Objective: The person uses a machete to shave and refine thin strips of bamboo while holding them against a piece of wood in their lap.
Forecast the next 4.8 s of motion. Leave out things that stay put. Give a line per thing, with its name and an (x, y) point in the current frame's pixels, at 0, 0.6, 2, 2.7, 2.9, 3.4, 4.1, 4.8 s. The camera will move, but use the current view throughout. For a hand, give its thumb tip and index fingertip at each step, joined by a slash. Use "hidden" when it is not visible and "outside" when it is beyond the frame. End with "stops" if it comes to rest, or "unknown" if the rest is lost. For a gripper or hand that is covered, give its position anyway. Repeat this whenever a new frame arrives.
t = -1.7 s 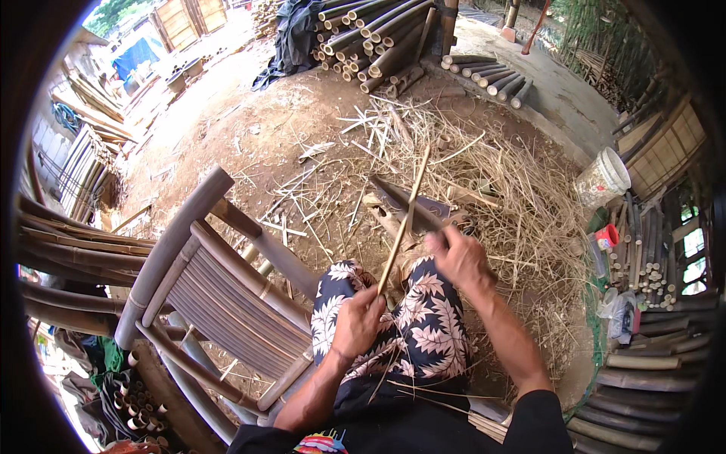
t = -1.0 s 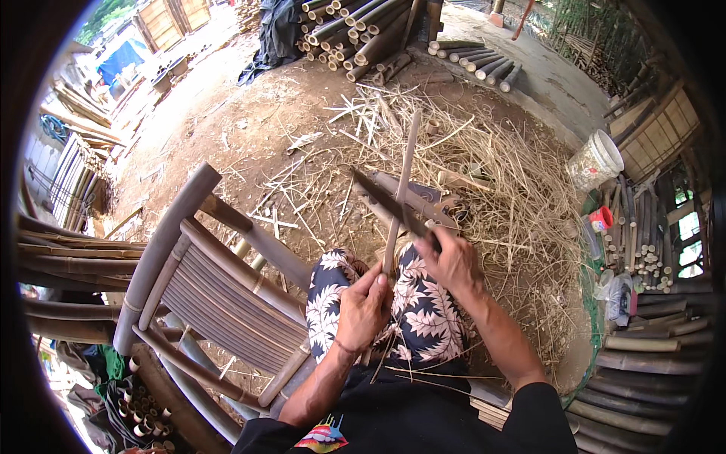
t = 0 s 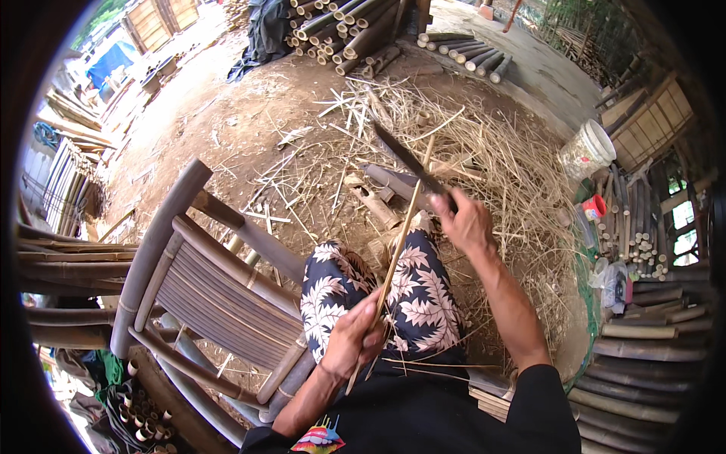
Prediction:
machete with wooden handle: (420, 171) (377, 226) (362, 261) (365, 245) (365, 247) (383, 238) (427, 178) (382, 218)
thin bamboo strip: (397, 255) (374, 226) (362, 233) (362, 233) (367, 233) (380, 259) (390, 267) (377, 253)
left hand: (369, 306)/(384, 290) (365, 257)/(382, 251) (356, 275)/(359, 263) (351, 267)/(361, 251) (360, 267)/(370, 252) (366, 310)/(372, 289) (368, 311)/(384, 292) (366, 288)/(381, 279)
right hand: (436, 199)/(450, 212) (399, 254)/(417, 253) (384, 272)/(406, 263) (388, 268)/(407, 259) (385, 269)/(407, 253) (412, 249)/(430, 232) (441, 200)/(453, 212) (405, 241)/(422, 232)

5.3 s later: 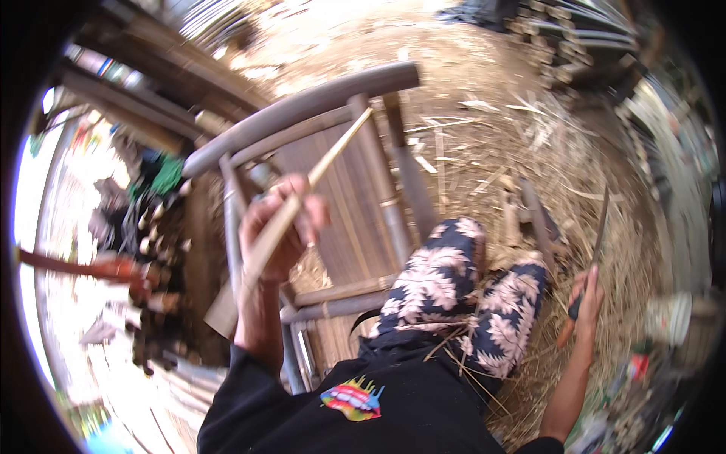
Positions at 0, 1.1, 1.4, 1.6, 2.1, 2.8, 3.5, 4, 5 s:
machete with wooden handle: (594, 259) (528, 244) (526, 235) (530, 234) (536, 242) (535, 242) (611, 280) (560, 293) (644, 282)
thin bamboo strip: (295, 202) (258, 222) (278, 220) (273, 217) (272, 231) (299, 223) (306, 218) stops
dark bamboo tube section: (539, 225) (539, 225) (539, 225) (539, 225) (539, 225) (539, 225) (539, 225) (539, 225) (568, 215)
left hand: (270, 192)/(301, 183) (265, 216)/(279, 227) (282, 212)/(287, 223) (271, 201)/(259, 198) (257, 201)/(240, 180) (260, 181)/(277, 188) (338, 255)/(318, 254) (485, 229)/(478, 227) (524, 191)/(519, 180)
right hand: (597, 267)/(580, 282) (532, 267)/(525, 288) (528, 263)/(520, 284) (531, 265)/(521, 285) (541, 270)/(528, 288) (539, 268)/(527, 287) (601, 279)/(599, 277) (553, 287)/(553, 287) (637, 275)/(637, 270)

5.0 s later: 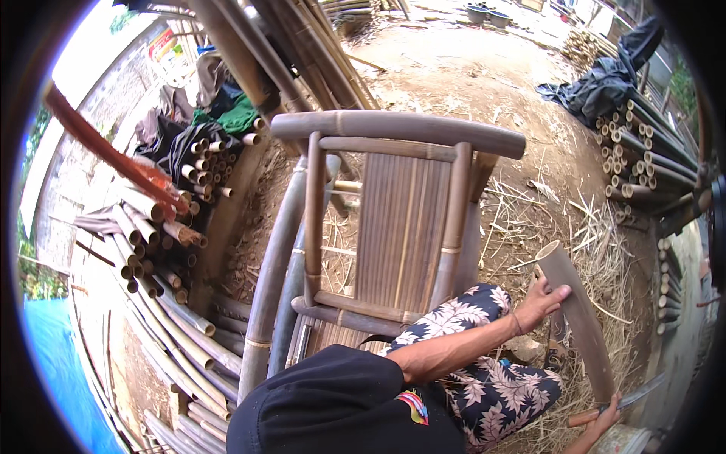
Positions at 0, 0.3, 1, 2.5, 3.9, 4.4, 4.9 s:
machete with wooden handle: (619, 404) (618, 396) (567, 424) (549, 361) (565, 340) (558, 340) (559, 337)
dark bamboo tube section: (582, 321) (601, 296) (574, 302) (490, 318) (520, 333) stops
left hand: (568, 287)/(564, 275) (585, 295)/(571, 255) (547, 239)/(548, 233) (520, 339)/(548, 318) (549, 343)/(560, 341) (553, 345)/(569, 326) (550, 342)/(572, 321)
right hand: (616, 396)/(618, 392) (612, 392)/(610, 391) (552, 433)/(545, 426) (538, 366)/(537, 362) (548, 356)/(546, 358) (542, 353)/(542, 355) (541, 351)/(540, 355)

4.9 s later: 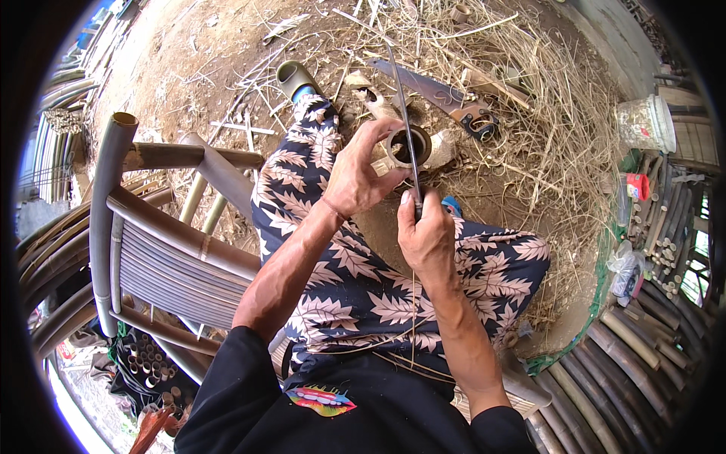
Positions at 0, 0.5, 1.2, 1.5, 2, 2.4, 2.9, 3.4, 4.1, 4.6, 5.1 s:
machete with wooden handle: (411, 153) (411, 157) (449, 132) (411, 184) (414, 192) (435, 193) (461, 188) (506, 164) (520, 231) (456, 166) (441, 184)
dark bamboo tube section: (407, 149) (405, 136) (423, 120) (405, 123) (391, 135) (405, 156) (428, 193) (466, 133) (466, 111) stops
split bamboo half: hidden hidden hidden hidden hidden hidden (387, 168) (453, 51) stops
left hand: (406, 173)/(397, 122) (456, 85)/(451, 60) (454, 107)/(466, 73) (394, 129)/(412, 89) (363, 138)/(368, 99) (386, 183)/(383, 150) (382, 192)/(382, 157) outside (465, 94)/(465, 85) (469, 102)/(456, 93) (453, 94)/(446, 89)
right hand: (405, 197)/(414, 199) (413, 186)/(423, 185) (442, 146)/(447, 157) (421, 212)/(428, 211) (417, 212)/(421, 218) (426, 210)/(424, 216) (442, 198)/(440, 200) (464, 214)/(473, 197) (516, 246)/(524, 224) (468, 207)/(472, 197) (451, 202)/(451, 206)

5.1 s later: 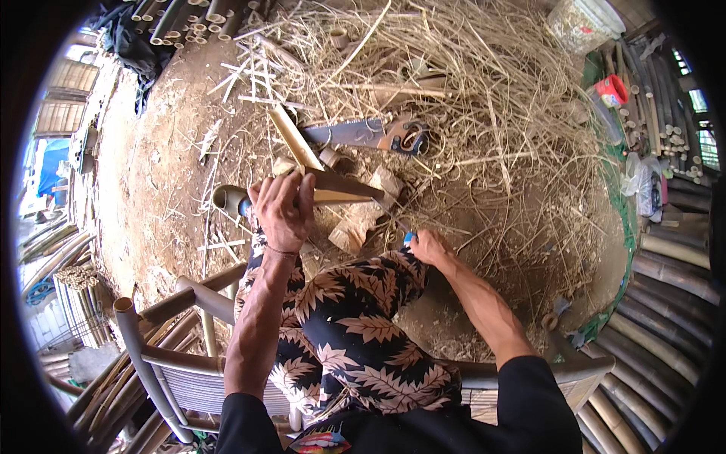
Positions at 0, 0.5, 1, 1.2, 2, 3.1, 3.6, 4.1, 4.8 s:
machete with wooden handle: (397, 221) (418, 228) (427, 204) (389, 189) (389, 205) (381, 205) (454, 218) (310, 320) (442, 205)
wide split bamboo slat: hidden (311, 134) (297, 172) stops
thin bamboo strip: hidden (316, 186) (350, 173) (356, 181) hidden (349, 175) (324, 184) (299, 286) (310, 355)
narrow bamboo offcut: hidden hidden hidden hidden hidden (345, 185) (310, 205) stops
left hand: (310, 176)/(302, 175) (262, 113)/(266, 103) (344, 171)/(340, 143) (358, 187)/(351, 168) (360, 121)/(334, 106) (325, 155)/(321, 158) (293, 206)/(294, 208) (310, 338)/(319, 323) (314, 416)/(328, 394)
right hand: (413, 234)/(417, 236) (425, 259)/(430, 238) (432, 260)/(434, 249) (410, 253)/(412, 236) (402, 247)/(407, 230) (401, 231)/(409, 230) (461, 247)/(466, 243) (348, 345)/(375, 312) (459, 266)/(476, 254)

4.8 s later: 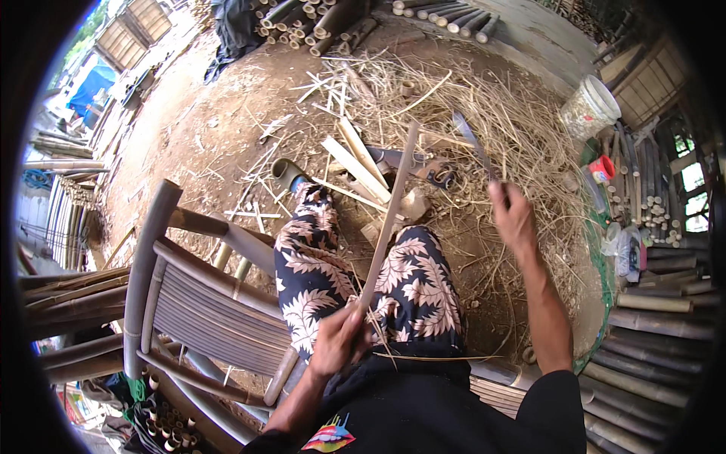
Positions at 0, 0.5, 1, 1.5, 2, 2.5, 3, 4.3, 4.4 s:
machete with wooden handle: (485, 162) (424, 191) (448, 165) (411, 187) (386, 226) (414, 175) (386, 209) (353, 233) (345, 253)
thin bamboo strip: (382, 244) (402, 236) (374, 239) (401, 247) (370, 227) (392, 250) (331, 253) (335, 242) (338, 241)
left hand: (360, 313)/(372, 301) (387, 285)/(396, 269) (353, 296)/(375, 281) (373, 302)/(391, 283) (359, 274)/(374, 262) (371, 315)/(383, 298) (347, 251)/(351, 239) (330, 279)/(344, 268) (332, 269)/(346, 259)
right hand: (493, 189)/(497, 204) (435, 225)/(445, 231) (464, 195)/(471, 203) (435, 219)/(450, 225) (417, 251)/(431, 248) (437, 201)/(445, 205) (387, 221)/(390, 239) (385, 256)/(407, 250) (372, 279)/(393, 266)

